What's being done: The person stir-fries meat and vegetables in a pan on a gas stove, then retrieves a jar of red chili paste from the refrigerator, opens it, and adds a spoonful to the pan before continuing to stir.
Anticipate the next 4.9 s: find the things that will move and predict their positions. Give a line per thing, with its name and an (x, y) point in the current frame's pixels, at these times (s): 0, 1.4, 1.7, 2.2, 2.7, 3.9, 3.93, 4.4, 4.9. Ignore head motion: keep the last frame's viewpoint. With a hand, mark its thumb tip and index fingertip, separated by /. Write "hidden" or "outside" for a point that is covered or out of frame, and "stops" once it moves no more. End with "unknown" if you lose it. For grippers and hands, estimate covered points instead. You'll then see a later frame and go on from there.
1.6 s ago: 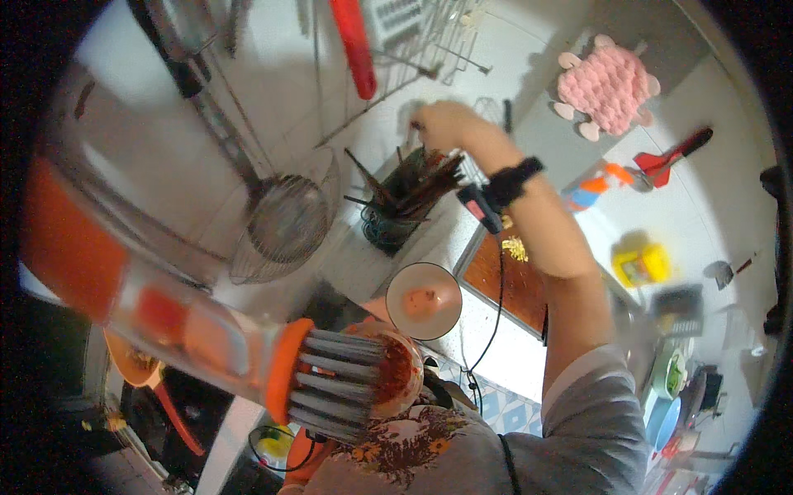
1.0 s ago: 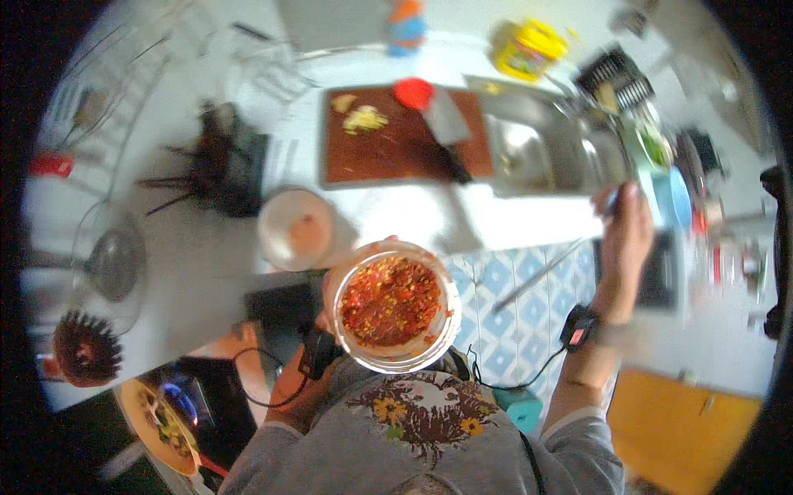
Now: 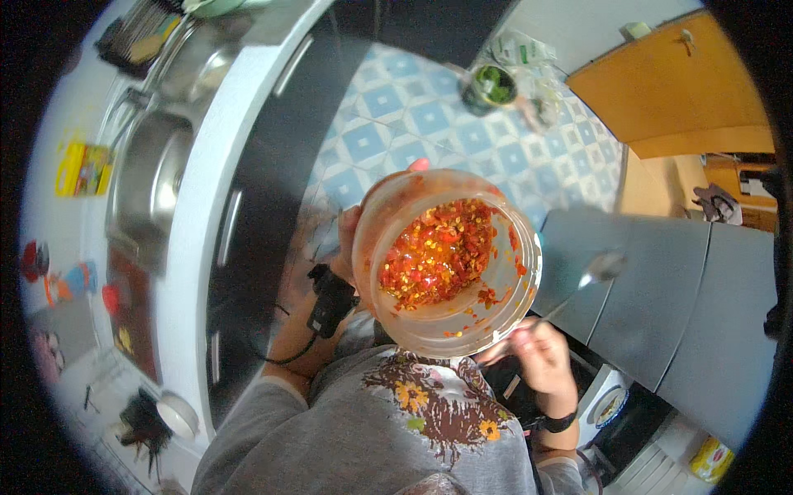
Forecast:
clear jar of red chili paste: (444, 262) (409, 142) (364, 145) (353, 126) (352, 149) (344, 143) (342, 144) (339, 149) (347, 163)
long metal spoon: (554, 312) (467, 103) (465, 94) (397, 107) (375, 111) (384, 130) (389, 134) (437, 129) (370, 130)
left hand: (346, 205)/(420, 169) (336, 93)/(384, 99) (340, 97)/(376, 107) (321, 104)/(348, 107) (321, 114)/(347, 115) (324, 118)/(343, 119) (324, 120)/(342, 122) (326, 117)/(347, 117) (324, 125)/(346, 127)
right hand: (519, 337)/(499, 336) (484, 116)/(459, 117) (516, 120)/(479, 113) (452, 108)/(418, 118) (393, 111)/(386, 127) (447, 120)/(409, 127) (454, 124)/(416, 128) (465, 129)/(455, 137) (390, 126)/(383, 143)

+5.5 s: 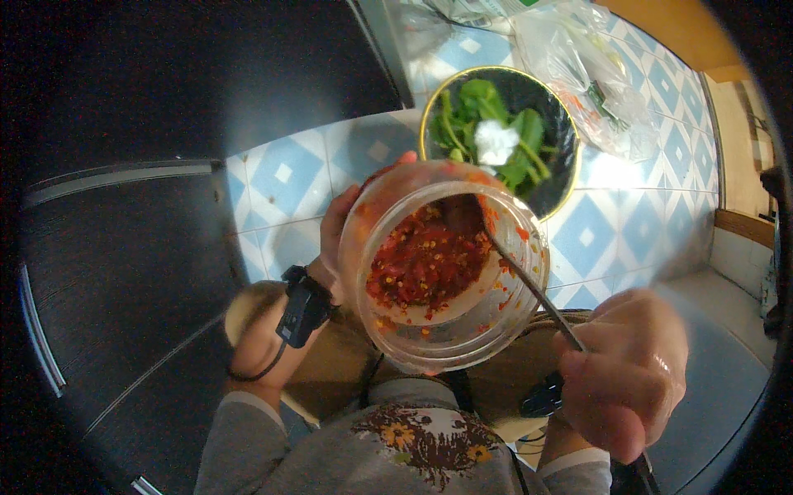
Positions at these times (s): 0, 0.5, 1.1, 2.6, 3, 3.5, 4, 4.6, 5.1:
clear jar of red chili paste: (442, 266) (435, 262) hidden (428, 287) hidden hidden hidden hidden outside
long metal spoon: (543, 302) (468, 355) (541, 261) (564, 436) hidden hidden hidden hidden hidden
right hand: (593, 473)/(576, 364) (563, 491)/(521, 420) (722, 242)/(658, 281) outside unknown

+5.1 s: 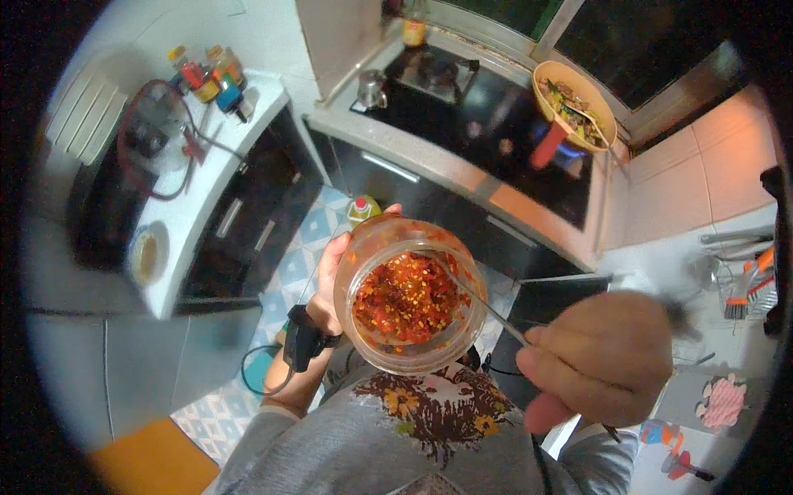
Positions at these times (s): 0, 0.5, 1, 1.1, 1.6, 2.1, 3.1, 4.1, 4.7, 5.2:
clear jar of red chili paste: (410, 295) (432, 191) (468, 160) (470, 162) (500, 155) (526, 150) (515, 120) (489, 120) (533, 136) (527, 126)
long metal spoon: (506, 324) (509, 183) (547, 109) (556, 95) (564, 91) (611, 111) (619, 112) (625, 94) (602, 92) (602, 90)
left hand: (350, 227)/(401, 219) (393, 127)/(425, 128) (407, 126)/(445, 126) (410, 126)/(447, 127) (445, 124)/(476, 130) (487, 115)/(512, 123) (489, 95)/(510, 110) (472, 105)/(492, 114) (513, 100)/(530, 106) (500, 95)/(522, 108)
right hand: (495, 404)/(517, 352) (564, 221)/(554, 192) (579, 129)/(574, 107) (580, 120)/(576, 98) (584, 86)/(578, 100) (632, 96)/(624, 110) (652, 107)/(638, 115) (641, 95)/(640, 97) (603, 93)/(604, 91) (613, 86)/(604, 96)

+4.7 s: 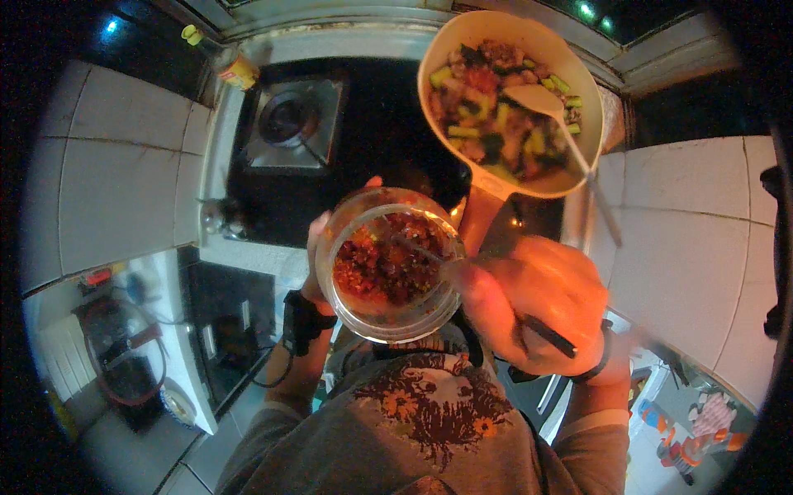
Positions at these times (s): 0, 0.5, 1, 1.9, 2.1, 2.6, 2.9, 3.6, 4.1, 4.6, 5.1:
clear jar of red chili paste: (389, 265) (378, 247) (378, 230) (388, 243) (379, 251) (336, 272) (307, 273) (271, 265) (274, 201) (232, 200) (236, 203)
long metal spoon: (461, 275) (464, 272) (531, 237) (593, 259) (416, 364) (330, 379) (260, 371) (279, 282) (273, 223) (228, 224) (212, 233)
left hand: (341, 210)/(382, 186) (315, 224)/(368, 201) (326, 213)/(366, 204) (329, 240)/(365, 220) (322, 263)/(357, 230) (290, 301)/(322, 268) (264, 295)/(294, 267) (248, 261)/(279, 239) (261, 225)/(283, 211) (263, 237)/(273, 227) (343, 266)/(355, 254)
right hand: (466, 275)/(466, 277) (504, 238)/(476, 264) (607, 194)/(558, 227) (702, 252)/(655, 256) (470, 358)/(474, 347) (388, 371)/(367, 373) (325, 372)/(295, 374) (277, 321)/(244, 220) (256, 243)/(254, 157) (237, 234)/(233, 161) (586, 210)/(615, 172)

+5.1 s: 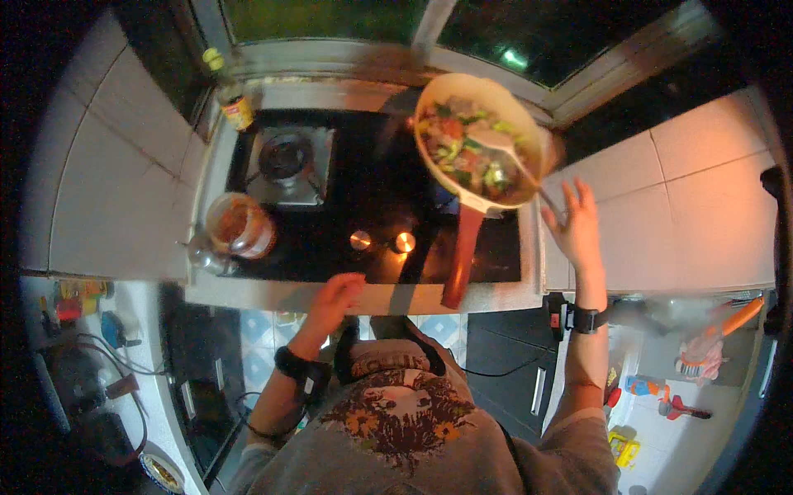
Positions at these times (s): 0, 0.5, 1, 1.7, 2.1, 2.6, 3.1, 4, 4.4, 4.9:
cream spatula with brown handle: (525, 173) (521, 165) (521, 215) (513, 181) (540, 195) (518, 161) (553, 139) (543, 180) (508, 164) (488, 129)
left hand: (352, 286)/(359, 277) (465, 284)/(452, 269) (475, 268)/(467, 261) (478, 271)/(467, 265) (477, 279)/(470, 265) (476, 277)/(466, 268) (475, 281)/(467, 261) (476, 278)/(468, 263) (480, 277)/(469, 264) (483, 279)/(471, 267)
right hand: (546, 211)/(563, 179) (538, 206)/(537, 184) (553, 253)/(545, 233) (543, 217)/(534, 198) (576, 225)/(571, 212) (556, 191)/(550, 184) (576, 139)/(583, 147) (595, 208)/(594, 209) (534, 198)/(536, 192) (510, 156)/(520, 161)

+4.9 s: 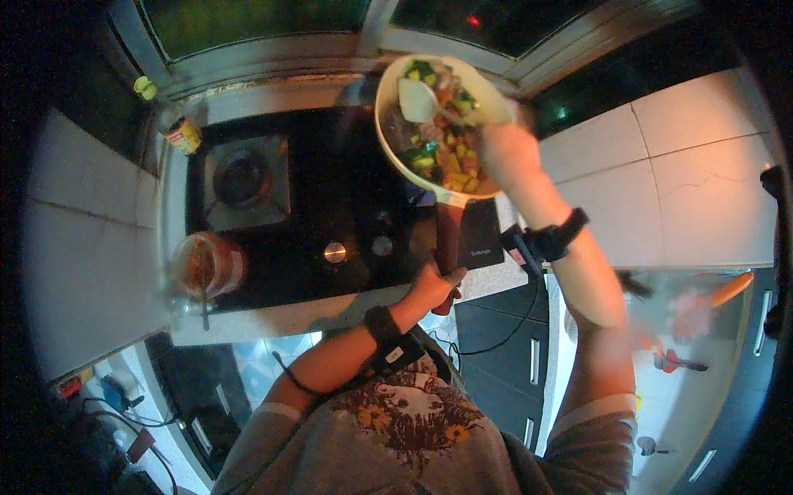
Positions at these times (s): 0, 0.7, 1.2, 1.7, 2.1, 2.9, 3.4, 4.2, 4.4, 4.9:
cream spatula with brown handle: (450, 116) (491, 122) (477, 129) (531, 204) (486, 157) (515, 153) (510, 117) (524, 187) (522, 203) (493, 191)
left hand: (464, 271)/(450, 259) (431, 275)/(422, 256) (432, 271)/(422, 255) (450, 274)/(437, 260) (449, 274)/(435, 262) (454, 272)/(440, 263) (441, 276)/(429, 262) (448, 274)/(433, 262) (451, 275)/(437, 266) (453, 279)/(441, 266)
right hand: (477, 142)/(488, 146) (514, 133)/(518, 139) (527, 152)/(523, 146) (582, 232)/(572, 211) (515, 195)/(508, 171) (554, 195)/(544, 176) (537, 123)/(547, 134) (583, 225)/(574, 202) (573, 233)/(566, 213) (543, 223)/(537, 210)

